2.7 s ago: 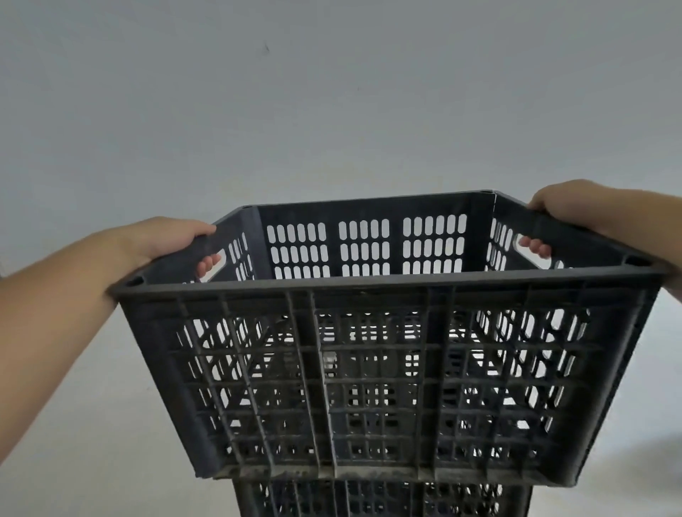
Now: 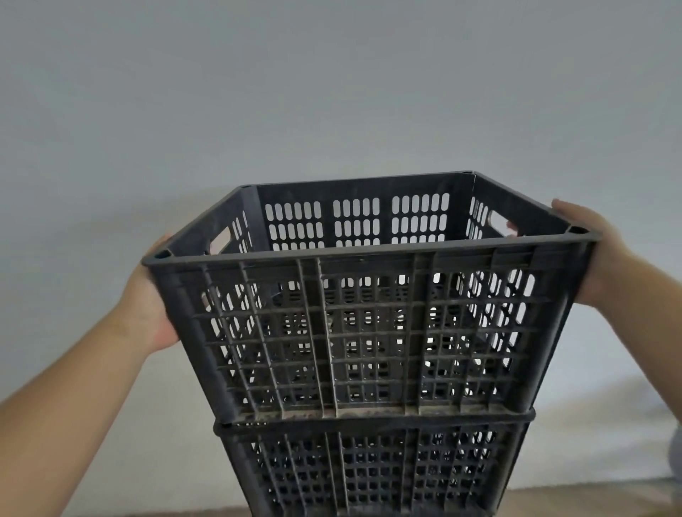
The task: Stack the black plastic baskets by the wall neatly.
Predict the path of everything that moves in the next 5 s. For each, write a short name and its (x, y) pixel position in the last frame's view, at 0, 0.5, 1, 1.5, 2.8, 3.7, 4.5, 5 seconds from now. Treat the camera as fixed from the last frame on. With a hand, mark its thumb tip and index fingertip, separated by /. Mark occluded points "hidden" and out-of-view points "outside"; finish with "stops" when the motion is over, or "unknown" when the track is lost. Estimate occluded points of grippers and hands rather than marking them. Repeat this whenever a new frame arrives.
left hand: (183, 233)/(215, 241) (165, 286)/(219, 293) (155, 293)/(209, 308) (154, 296)/(214, 314) (156, 304)/(210, 324) (158, 293)/(199, 310) (262, 220)/(240, 224) (255, 194)/(239, 184)
right hand: (543, 206)/(518, 221) (569, 284)/(530, 291) (581, 290)/(539, 296) (584, 290)/(538, 298) (577, 301)/(532, 312) (591, 273)/(555, 287) (487, 215)/(492, 230) (466, 194)/(484, 186)

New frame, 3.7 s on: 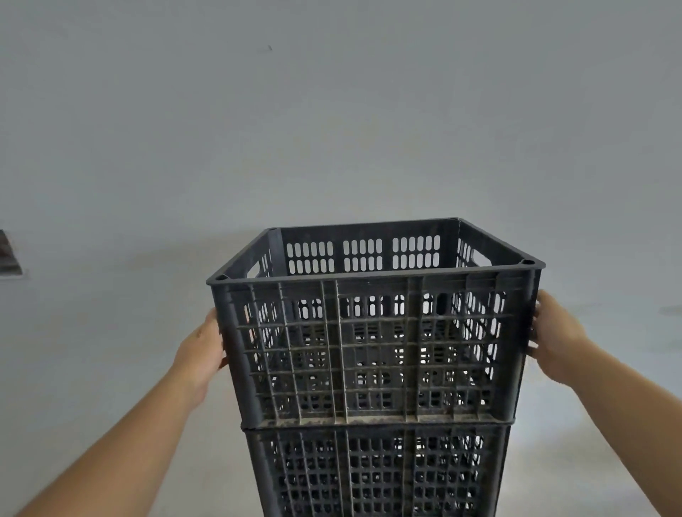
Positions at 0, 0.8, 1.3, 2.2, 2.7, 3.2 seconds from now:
left hand: (214, 305)/(240, 319) (293, 252)/(272, 256) (284, 233)/(270, 225) (300, 246)/(295, 233) unknown
right hand: (538, 296)/(512, 306) (458, 251)/(467, 263) (445, 235)/(462, 229) (421, 224)/(438, 223) unknown

